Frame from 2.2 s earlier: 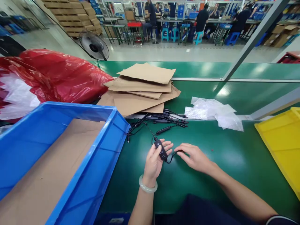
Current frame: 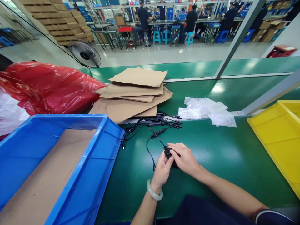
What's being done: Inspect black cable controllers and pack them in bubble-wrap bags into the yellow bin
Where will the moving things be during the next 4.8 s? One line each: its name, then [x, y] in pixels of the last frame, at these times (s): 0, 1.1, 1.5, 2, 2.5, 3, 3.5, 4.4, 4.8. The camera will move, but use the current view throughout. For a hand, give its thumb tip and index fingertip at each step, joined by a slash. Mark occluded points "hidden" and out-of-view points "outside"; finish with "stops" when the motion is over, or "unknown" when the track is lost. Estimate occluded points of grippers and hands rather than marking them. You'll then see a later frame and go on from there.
black cable controller: [170, 156] [166, 160] [160, 155] [164, 155] [162, 159] [163, 162] [195, 150] [193, 154] [190, 163]
bubble-wrap bag: [189, 113] [189, 113] [189, 113] [189, 113] [189, 113] [189, 113] [189, 113] [168, 144] [165, 147]
left hand: [174, 155]/[174, 148] [171, 158]/[171, 159] [160, 149]/[161, 149] [164, 150]/[163, 148] [162, 149]/[163, 149] [156, 146]/[159, 157] [186, 116]/[181, 116] [180, 160]/[179, 160] [177, 157]/[178, 160]
right hand: [172, 150]/[165, 149] [186, 137]/[183, 138] [169, 157]/[170, 159] [167, 159]/[168, 161] [165, 162]/[169, 168] [165, 165]/[165, 169] [201, 154]/[196, 161] [198, 159]/[198, 167] [197, 168]/[199, 174]

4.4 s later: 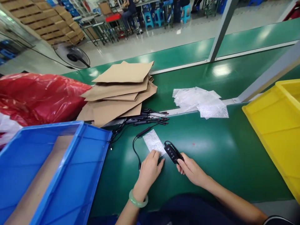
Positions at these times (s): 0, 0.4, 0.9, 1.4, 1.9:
black cable controller: [173, 154] [172, 162] stops
bubble-wrap bag: [154, 142] [149, 146] [150, 148] [163, 150] [165, 160]
left hand: [163, 159]/[163, 158] [159, 156]/[161, 160] [159, 157]/[161, 160] [169, 167]/[171, 170] [176, 173]/[177, 177]
right hand: [177, 159]/[179, 166] [178, 167]/[181, 173] [178, 168]/[181, 174] [177, 168]/[179, 173] [179, 167]/[181, 162]

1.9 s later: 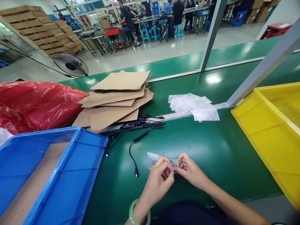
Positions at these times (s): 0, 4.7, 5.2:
bubble-wrap bag: [162, 162] hidden [228, 131]
black cable controller: [140, 137] [144, 142] [135, 145]
right hand: [175, 169]/[177, 163] [142, 141]/[146, 134] unknown

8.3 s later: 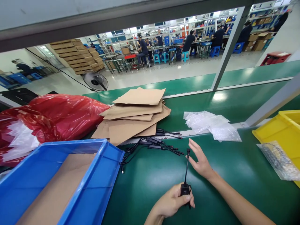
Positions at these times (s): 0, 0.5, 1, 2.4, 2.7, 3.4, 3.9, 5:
black cable controller: [186, 193] [164, 171] [168, 173] hidden hidden [187, 207] [179, 189] [181, 201]
bubble-wrap bag: hidden hidden hidden [204, 120] [179, 134] [152, 190] [149, 194] [160, 192]
left hand: [192, 196]/[192, 198] [165, 167]/[168, 163] [168, 168]/[169, 165] [195, 122]/[196, 123] [171, 135]/[170, 136] [161, 193]/[155, 178] [162, 198]/[160, 194] [174, 205]/[178, 209]
right hand: [189, 155]/[186, 145] [173, 174]/[172, 180] [172, 177]/[172, 183] unknown

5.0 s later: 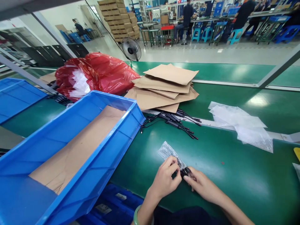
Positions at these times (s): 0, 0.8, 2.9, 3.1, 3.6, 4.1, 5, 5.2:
black cable controller: [184, 171] [185, 170] outside outside stops
bubble-wrap bag: [171, 156] [184, 169] outside outside stops
black cable controller: hidden hidden [173, 123] [173, 123] [172, 124] [171, 152] [170, 148] [170, 141]
left hand: [178, 171]/[180, 175] [172, 164]/[171, 150] [161, 137]/[160, 139] [167, 132]/[166, 135] [178, 140]/[177, 145] [174, 143]/[183, 155] [172, 145]/[175, 145] [171, 137]/[170, 134]
right hand: [183, 175]/[186, 179] [191, 178]/[182, 170] [289, 174]/outside [235, 152]/[240, 142] [178, 127]/[176, 126] [186, 148]/[179, 146] [207, 137]/[205, 132] [185, 150]/[180, 150]

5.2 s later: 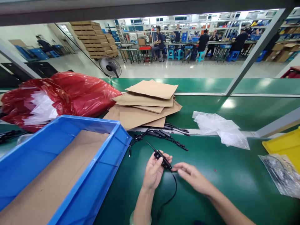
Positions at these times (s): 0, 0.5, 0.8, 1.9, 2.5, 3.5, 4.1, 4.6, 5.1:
black cable controller: [163, 161] [165, 164] [177, 171] [181, 174] [186, 180] [174, 167] [189, 168] [203, 168] hidden
bubble-wrap bag: hidden hidden hidden hidden hidden hidden hidden [218, 123] [196, 140]
left hand: [163, 157]/[162, 153] [167, 161]/[167, 156] [180, 170]/[181, 164] [185, 171]/[186, 164] [195, 182]/[191, 182] [176, 161]/[175, 160] [193, 162]/[190, 163] [220, 133]/[218, 127] [193, 131]/[190, 132]
right hand: [179, 168]/[174, 167] [189, 163]/[184, 162] [185, 161]/[179, 159] [183, 165]/[179, 167] [197, 153]/[191, 144] [181, 173]/[180, 175] [195, 172]/[189, 176] [213, 174]/[203, 175] unknown

